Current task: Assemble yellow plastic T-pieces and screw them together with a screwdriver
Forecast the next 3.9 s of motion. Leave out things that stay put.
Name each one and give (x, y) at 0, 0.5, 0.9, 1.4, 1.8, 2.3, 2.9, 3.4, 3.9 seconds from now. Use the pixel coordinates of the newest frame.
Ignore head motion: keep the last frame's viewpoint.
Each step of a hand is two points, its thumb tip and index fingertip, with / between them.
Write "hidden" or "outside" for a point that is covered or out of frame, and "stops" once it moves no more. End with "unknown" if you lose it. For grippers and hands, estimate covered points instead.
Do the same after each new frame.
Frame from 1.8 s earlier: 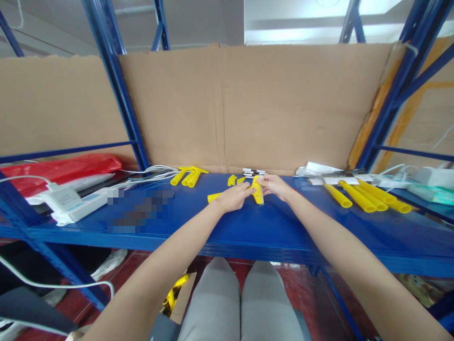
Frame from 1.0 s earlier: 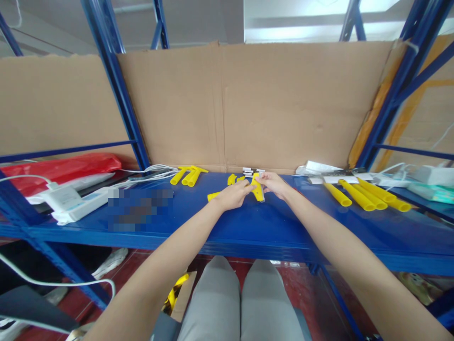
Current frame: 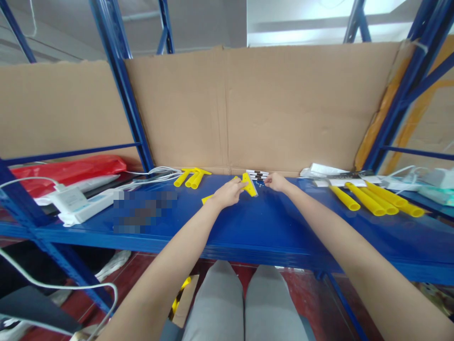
yellow T-shaped plastic scraper: (231, 191) (235, 194) (235, 196) (238, 198) (239, 198) (239, 199) (238, 196) (238, 197) (231, 176)
left hand: (241, 190)/(248, 186) (245, 192)/(253, 191) (246, 195)/(253, 194) (250, 198)/(257, 198) (251, 198)/(258, 197) (252, 199)/(258, 199) (249, 196)/(256, 196) (247, 196)/(254, 184) (235, 158)/(234, 161)
right hand: (265, 185)/(264, 186) (262, 187)/(259, 187) (264, 187)/(261, 189) (260, 184)/(256, 187) (262, 186)/(253, 190) (265, 187)/(254, 189) (256, 189)/(256, 194) (254, 192)/(256, 193) (272, 176)/(269, 176)

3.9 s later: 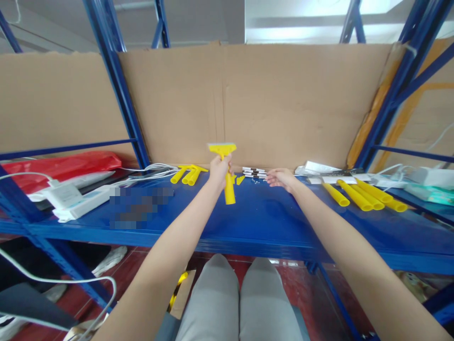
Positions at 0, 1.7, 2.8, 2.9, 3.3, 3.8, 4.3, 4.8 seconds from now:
yellow T-shaped plastic scraper: (227, 172) (237, 202) stops
left hand: (231, 155)/(231, 158) (253, 181)/(248, 181) (245, 186)/(243, 182) (246, 186)/(243, 182) (247, 187)/(245, 183) (246, 188)/(248, 183) stops
right hand: (268, 173)/(265, 173) (263, 178)/(262, 181) (242, 179)/(246, 179) (243, 181)/(246, 179) (244, 183)/(248, 180) (245, 186)/(249, 185) (246, 186)/(250, 181) (256, 172)/(256, 171)

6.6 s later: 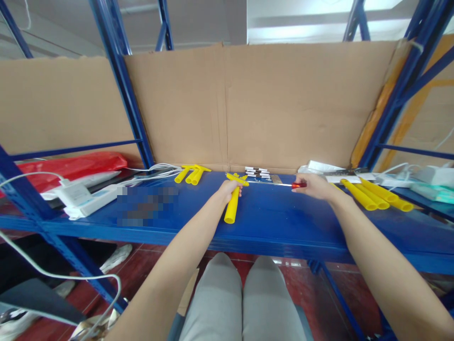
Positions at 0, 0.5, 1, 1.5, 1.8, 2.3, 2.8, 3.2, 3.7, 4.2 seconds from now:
right hand: (290, 189)/(299, 187) (290, 189)/(298, 187) (292, 189)/(298, 187) (292, 189)/(298, 187) (291, 189)/(298, 187) (289, 191)/(300, 189) (289, 196)/(299, 192) (289, 196)/(295, 198) (285, 190)/(292, 189) (285, 186)/(286, 184)

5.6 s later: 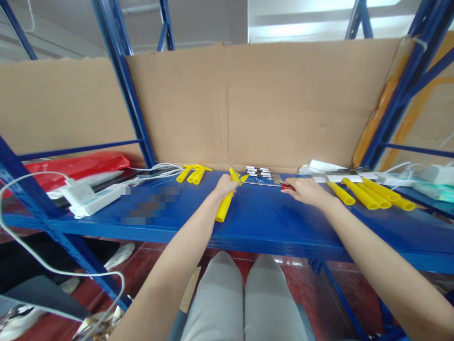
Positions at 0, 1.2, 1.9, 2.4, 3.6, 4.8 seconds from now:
left hand: (237, 186)/(237, 186) (237, 186)/(238, 184) (239, 186)/(240, 185) (239, 186)/(240, 186) (244, 185)/(246, 182) (245, 189)/(247, 186)
right hand: (283, 188)/(285, 190) (284, 186)/(285, 187) (287, 181)/(284, 184) (286, 185)/(286, 185) (269, 184)/(267, 183) (255, 186)/(247, 186)

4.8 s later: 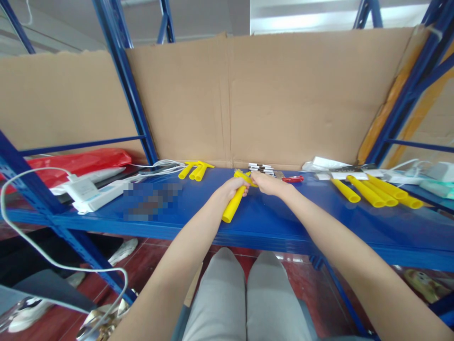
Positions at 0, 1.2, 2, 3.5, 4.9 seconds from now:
left hand: (248, 186)/(250, 183) (247, 184)/(248, 180) (244, 183)/(244, 180) (245, 182)/(244, 180) (237, 181)/(239, 180)
right hand: (258, 183)/(250, 183) (280, 183)/(280, 181) (292, 187)/(295, 188) (289, 181)/(291, 181) (282, 181)/(283, 178)

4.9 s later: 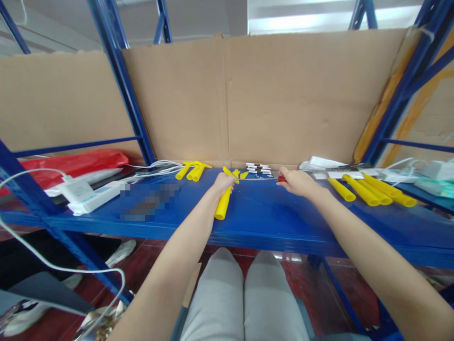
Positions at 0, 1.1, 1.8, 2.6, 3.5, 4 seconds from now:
red-handled screwdriver: (271, 179) (272, 178) (271, 179) (271, 177) (274, 177) (271, 189)
right hand: (279, 181)/(280, 178) (281, 177)/(280, 176) (279, 181)/(280, 182) (281, 176)/(280, 176) (285, 177)/(282, 176) (281, 191)/(279, 190)

